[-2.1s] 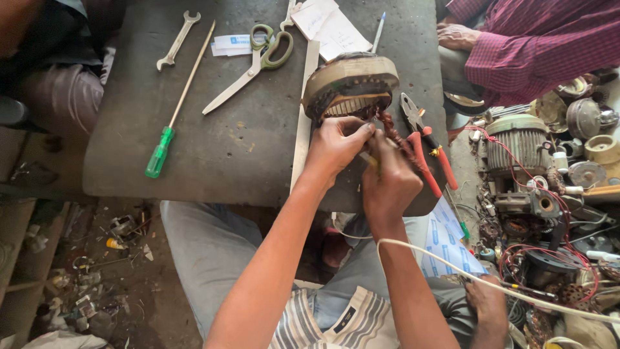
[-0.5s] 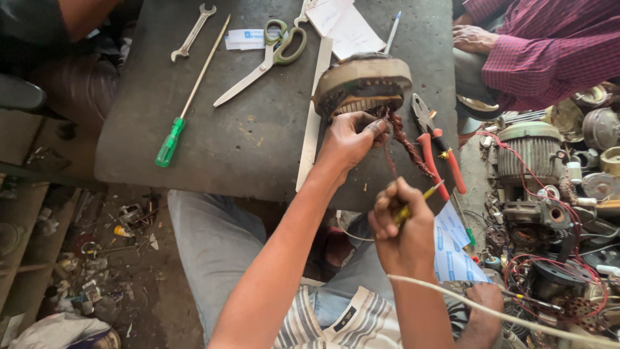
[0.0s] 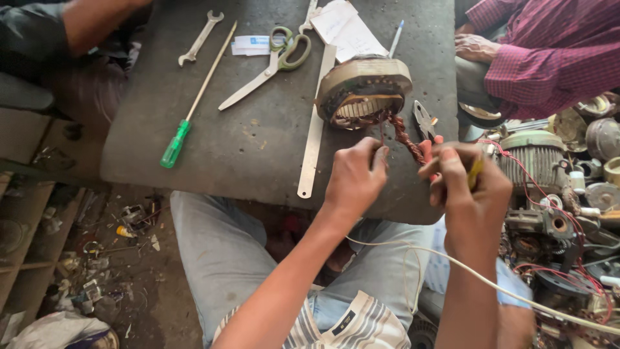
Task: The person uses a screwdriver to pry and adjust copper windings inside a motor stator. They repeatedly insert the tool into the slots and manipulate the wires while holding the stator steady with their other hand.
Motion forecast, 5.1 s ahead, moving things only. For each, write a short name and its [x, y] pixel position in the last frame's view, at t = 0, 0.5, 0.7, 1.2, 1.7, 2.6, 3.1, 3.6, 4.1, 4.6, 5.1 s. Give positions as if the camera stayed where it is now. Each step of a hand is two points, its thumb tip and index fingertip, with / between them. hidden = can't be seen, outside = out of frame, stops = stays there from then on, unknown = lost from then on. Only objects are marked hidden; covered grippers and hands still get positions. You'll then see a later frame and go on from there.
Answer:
small yellow screwdriver: [476, 170] [379, 156] [370, 144] [401, 158] [365, 151] [367, 138] [376, 163] [405, 186] [409, 180] [419, 180] [403, 186]
left hand: [387, 149]/[384, 149] [334, 134]/[333, 104] [347, 117]/[360, 58] [343, 119]/[355, 74] [345, 124]/[352, 73] [347, 125]/[351, 75] [345, 121]/[352, 73] [345, 124]/[350, 70] [377, 172]/[373, 146] [379, 143]/[375, 123] [389, 150]/[380, 134]
right hand: [449, 152]/[438, 154] [375, 175]/[379, 146] [363, 145]/[374, 122] [399, 158]/[403, 146] [363, 133]/[369, 121] [368, 123]/[373, 118] [363, 148]/[380, 141] [402, 160]/[408, 155] [409, 164]/[411, 156] [403, 161]/[407, 159] [383, 172]/[392, 174]

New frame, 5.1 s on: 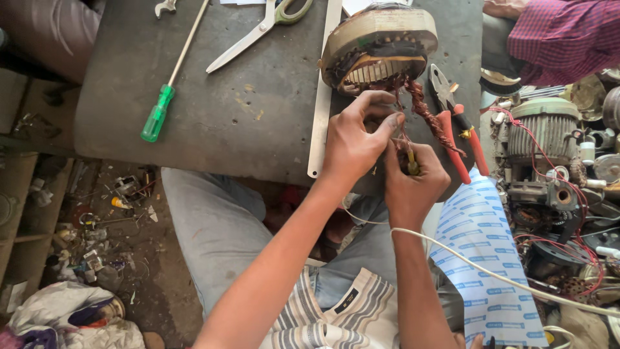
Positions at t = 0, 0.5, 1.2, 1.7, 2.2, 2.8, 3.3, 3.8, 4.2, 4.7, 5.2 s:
small yellow screwdriver: [411, 158] [382, 167] [402, 156] [387, 153] [403, 152] [406, 175] [424, 141] [388, 165] [424, 161] [367, 126] [380, 122]
left hand: [398, 119]/[389, 100] [398, 110]/[392, 96] [374, 98]/[389, 98] [384, 114]/[389, 94] [381, 114]/[385, 97] [382, 113]/[386, 94] [385, 116]/[389, 95] [382, 113]/[386, 94] [382, 115]/[385, 98] [358, 105]/[358, 29] [355, 99]/[361, 42]
right hand: [390, 143]/[400, 146] [375, 155]/[389, 141] [406, 128]/[416, 126] [370, 138]/[373, 136] [404, 125]/[412, 124] [395, 148]/[410, 142] [395, 135]/[384, 144] [385, 138]/[394, 132] [396, 156]/[381, 154] [356, 135]/[363, 103] [374, 127]/[382, 101]

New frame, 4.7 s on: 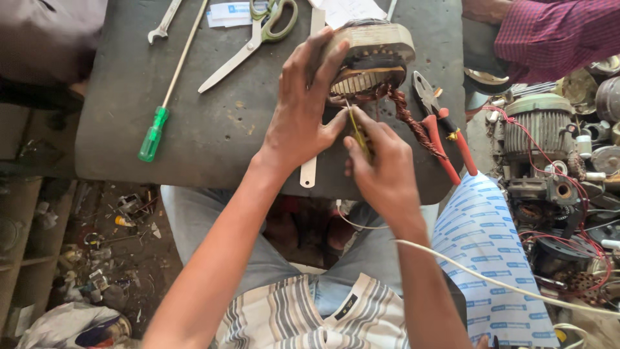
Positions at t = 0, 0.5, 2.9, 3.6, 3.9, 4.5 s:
motor stator with copper windings: [366, 60] [377, 62] hidden hidden [342, 68] [342, 71]
small yellow screwdriver: [358, 133] [371, 128] hidden hidden hidden outside
left hand: [348, 113]/[341, 42] [345, 108]/[345, 54] [366, 119]/[346, 98] [364, 115]/[347, 103] [364, 114]/[343, 99] [358, 97]/[346, 101]
right hand: [348, 143]/[353, 112] [366, 134]/[372, 109] unknown

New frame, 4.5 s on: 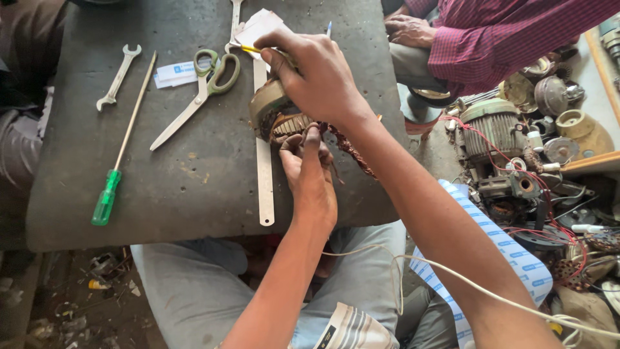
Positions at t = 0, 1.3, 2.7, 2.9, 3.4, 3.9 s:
left hand: [312, 130]/[303, 134] [329, 154]/[335, 140] [326, 130]/[337, 140] [334, 137]/[329, 143] [322, 146]/[317, 140] [320, 147]/[328, 158]
right hand: [264, 52]/[261, 41] [269, 46]/[264, 38] [274, 47]/[274, 49] [278, 50]/[278, 54] [286, 55]/[282, 59] [287, 54]/[283, 58]

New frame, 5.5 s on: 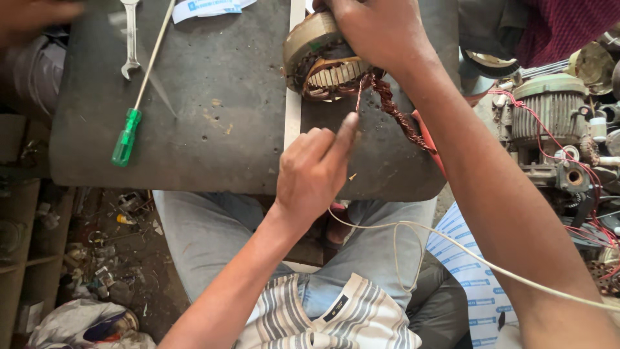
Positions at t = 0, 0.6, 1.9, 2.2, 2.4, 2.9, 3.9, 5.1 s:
small yellow screwdriver: hidden [421, 1] [368, 144] [369, 121] [367, 121] [363, 120] [365, 115] [369, 111]
left hand: [350, 146]/[357, 116] [327, 97]/[326, 24] [346, 107]/[341, 52] [345, 104]/[340, 51] [344, 107]/[338, 53] [342, 106]/[335, 53] [338, 107]/[337, 56] [340, 103]/[341, 55]

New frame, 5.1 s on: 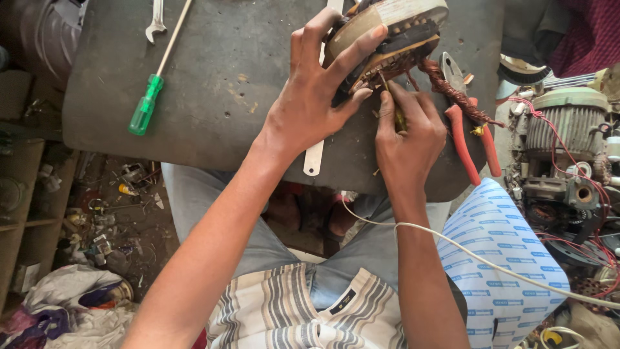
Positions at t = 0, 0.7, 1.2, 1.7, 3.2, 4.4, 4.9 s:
small yellow screwdriver: [394, 105] [393, 104] [392, 104] [386, 101] [395, 105] [412, 107] [410, 126]
left hand: [365, 93]/[377, 41] [367, 91]/[382, 38] [368, 91]/[386, 33] [369, 91]/[383, 37] [369, 94]/[386, 34] [368, 90]/[384, 30] [364, 84]/[368, 36]
right hand: [387, 95]/[393, 80] [385, 100]/[390, 79] [384, 99]/[390, 77] [383, 90]/[388, 71] [390, 98]/[396, 80] [398, 100]/[406, 89] [405, 110]/[412, 96]

